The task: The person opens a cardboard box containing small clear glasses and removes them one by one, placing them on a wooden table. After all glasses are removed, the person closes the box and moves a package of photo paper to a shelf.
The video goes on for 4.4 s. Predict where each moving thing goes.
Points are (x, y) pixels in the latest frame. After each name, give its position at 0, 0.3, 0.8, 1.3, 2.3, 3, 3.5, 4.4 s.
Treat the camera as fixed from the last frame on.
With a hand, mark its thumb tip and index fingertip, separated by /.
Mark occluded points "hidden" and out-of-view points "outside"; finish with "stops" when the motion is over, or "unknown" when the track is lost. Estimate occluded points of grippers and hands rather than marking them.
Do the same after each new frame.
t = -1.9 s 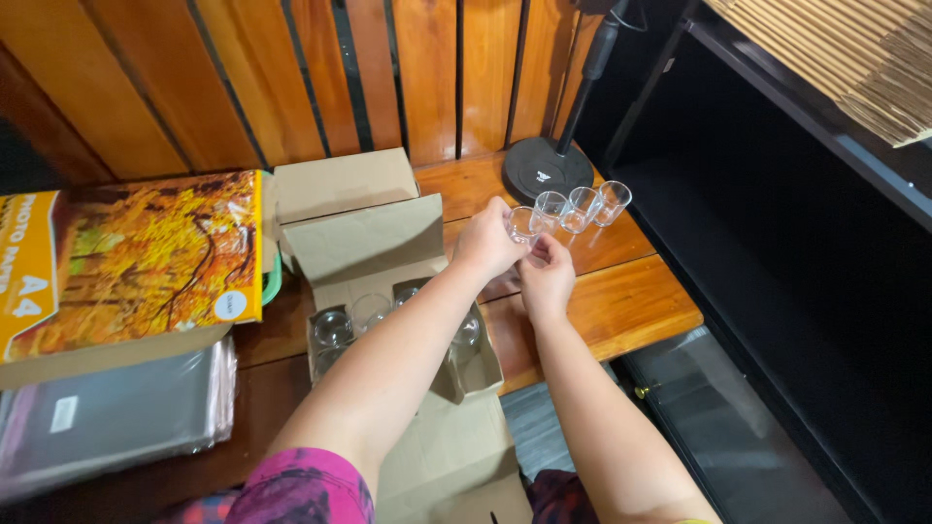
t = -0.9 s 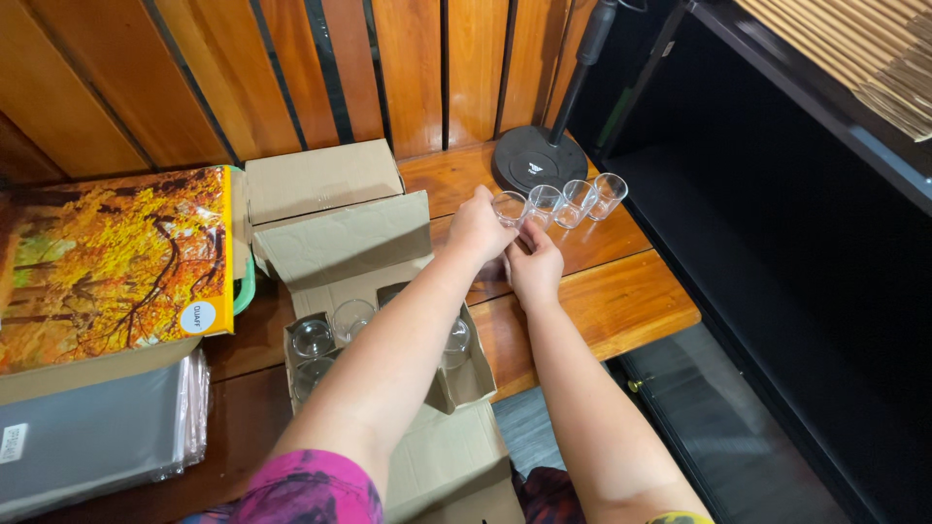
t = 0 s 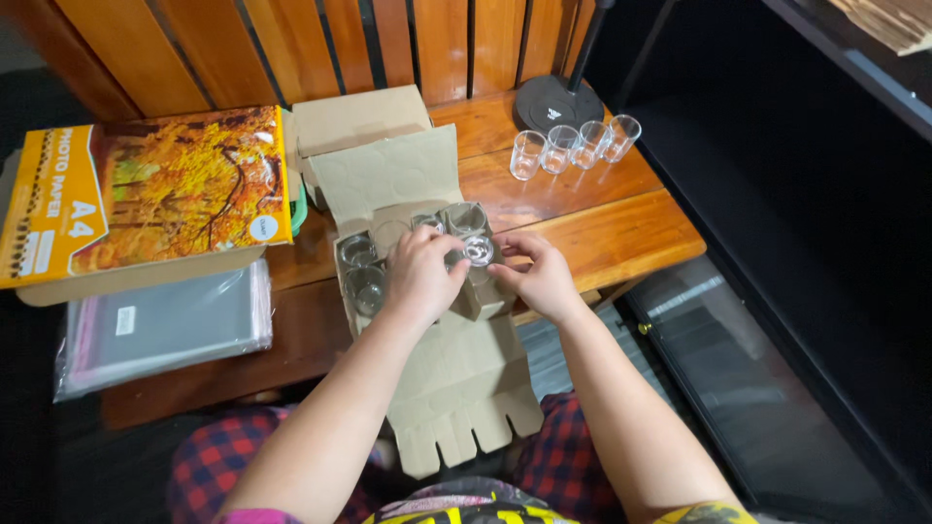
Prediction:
small clear glass: (476, 252) (475, 251) (477, 249) (476, 249) (512, 222) (549, 224) (594, 219) (638, 170)
left hand: (465, 265)/(461, 250) (468, 264)/(461, 243) (471, 264)/(462, 240) (467, 260)/(462, 240) (485, 225)/(470, 222) (556, 220)/(533, 223) (599, 240)/(575, 203) (648, 192)/(629, 169)
right hand: (488, 270)/(496, 239) (483, 278)/(493, 237) (475, 270)/(489, 233) (472, 269)/(487, 234) (496, 238)/(520, 205) (540, 255)/(574, 211) (582, 245)/(613, 215) (627, 183)/(652, 168)

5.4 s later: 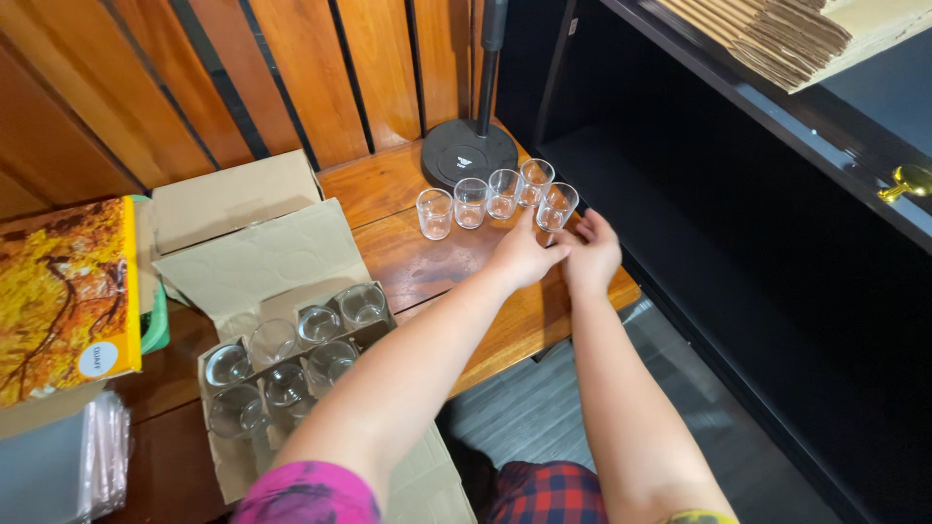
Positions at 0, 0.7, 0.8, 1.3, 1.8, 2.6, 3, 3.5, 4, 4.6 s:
small clear glass: (332, 364) (332, 364) (332, 364) (328, 371) (328, 369) (329, 374) (327, 375) (323, 378) (319, 383) (315, 387)
left hand: (571, 248)/(532, 206) (330, 338)/(321, 315) (314, 359)/(299, 336) (322, 402)/(306, 362) (324, 396)/(306, 352) (328, 407)/(305, 361) stops
right hand: (558, 231)/(588, 211) (460, 305)/(465, 295) (424, 328)/(429, 317) (345, 401)/(346, 349) (337, 399)/(339, 345) (340, 404)/(346, 348) (346, 401)/(348, 351) (343, 404)/(347, 353) stops

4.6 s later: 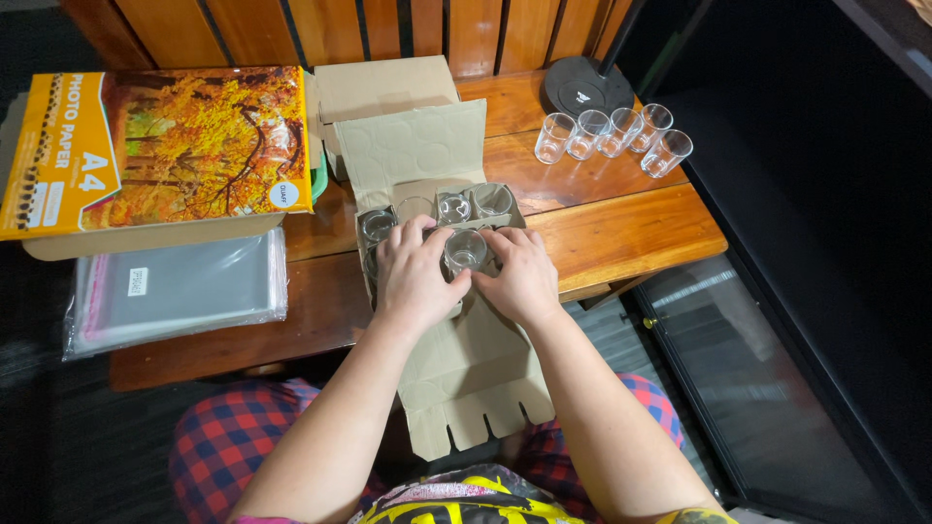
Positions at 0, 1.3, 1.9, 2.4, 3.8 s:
small clear glass: (465, 252) (601, 194) (636, 165) (642, 150) (633, 157)
left hand: (466, 275)/(449, 237) (604, 222)/(596, 179) (633, 188)/(613, 163) (648, 179)/(627, 158) (417, 256)/(413, 241)
right hand: (470, 279)/(479, 239) (590, 217)/(624, 185) (623, 180)/(652, 159) (623, 166)/(655, 153) (484, 235)/(495, 223)

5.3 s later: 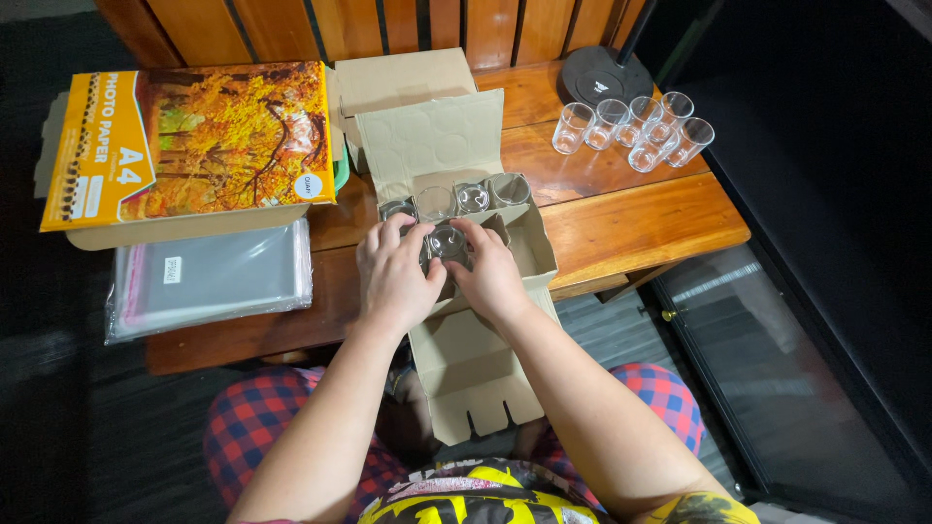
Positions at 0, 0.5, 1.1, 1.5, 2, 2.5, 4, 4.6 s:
small clear glass: (444, 243) (444, 245) (470, 220) (521, 204) (586, 192) (617, 177) (619, 152) (622, 152)
left hand: (435, 264)/(430, 232) (434, 264)/(431, 231) (447, 230)/(443, 204) (505, 204)/(517, 226) (594, 197)/(563, 183) (628, 198)/(609, 161) (650, 178)/(621, 151) (429, 215)/(420, 196)
right hand: (448, 268)/(453, 223) (444, 265)/(452, 222) (463, 242)/(490, 201) (522, 223)/(560, 173) (567, 219)/(610, 180) (615, 198)/(644, 175) (630, 175)/(644, 172) (530, 198)/(539, 184)

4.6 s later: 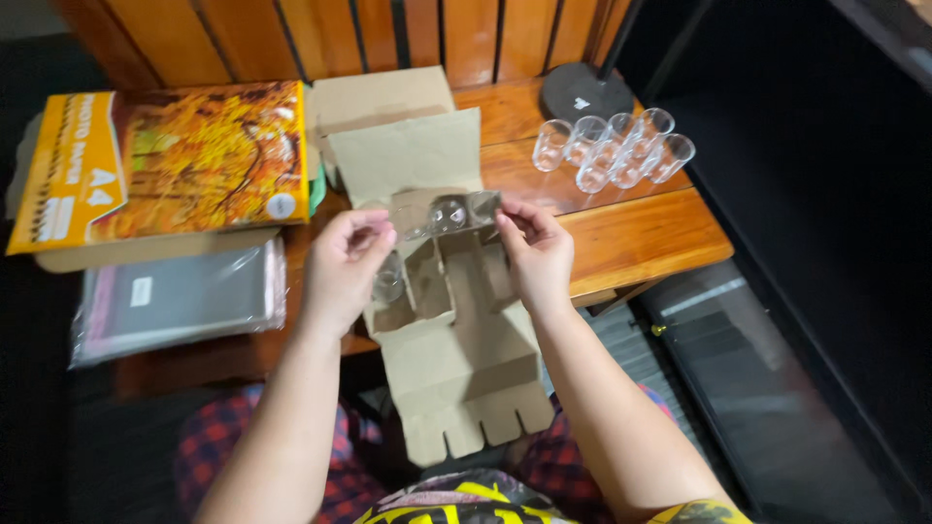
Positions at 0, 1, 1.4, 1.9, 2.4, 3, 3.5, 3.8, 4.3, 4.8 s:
small clear glass: (386, 278) (379, 273) (381, 274) (381, 276) (386, 272) (459, 232) (556, 194) (571, 176) (570, 164) (575, 160)
left hand: (391, 233)/(382, 213) (376, 300)/(359, 257) (375, 301)/(358, 261) (376, 302)/(364, 261) (376, 300)/(364, 252) (443, 261)/(447, 201) (556, 219)/(552, 170) (579, 194)/(567, 157) (577, 186)/(555, 161) (588, 186)/(566, 163)
right hand: (497, 215)/(506, 200) (389, 303)/(391, 255) (388, 303)/(397, 258) (387, 307)/(399, 267) (387, 301)/(402, 257) (457, 262)/(480, 214) (552, 217)/(585, 188) (570, 196)/(596, 170) (570, 186)/(585, 174) (567, 182)/(585, 174)

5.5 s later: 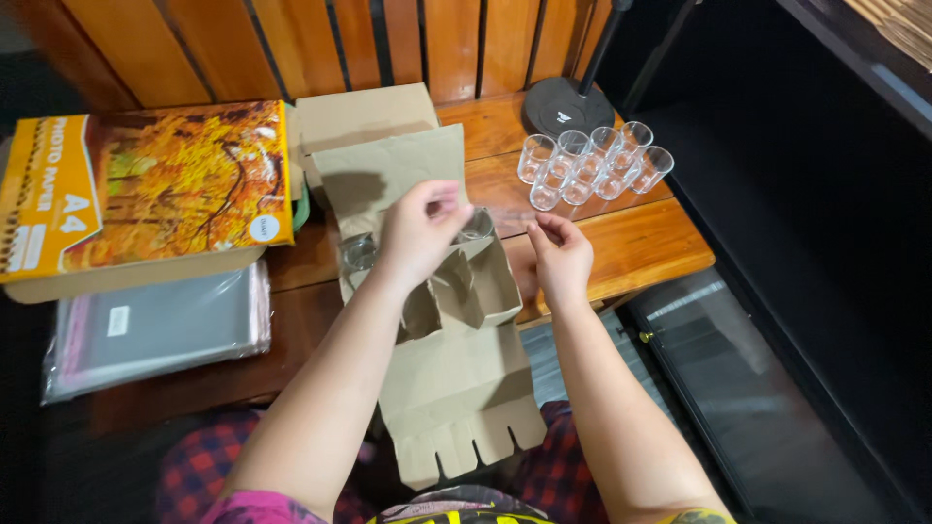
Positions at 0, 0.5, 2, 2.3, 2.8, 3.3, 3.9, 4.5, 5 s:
small clear glass: (476, 224) (475, 227) (478, 223) (509, 200) (614, 211) (672, 211) (674, 198) stops
left hand: (470, 210)/(455, 188) (452, 236)/(446, 213) (476, 236)/(471, 199) (510, 219)/(505, 171) (611, 234)/(611, 189) (671, 229)/(658, 204) (679, 208)/(664, 185) (671, 269)/(656, 242) (452, 237)/(446, 220)
right hand: (531, 224)/(540, 212) (497, 236)/(497, 214) (495, 237)/(499, 200) (516, 221)/(532, 181) (615, 233)/(638, 201) (674, 226)/(697, 201) (680, 208)/(700, 185) (709, 207)/(722, 201) (542, 219)/(546, 212)

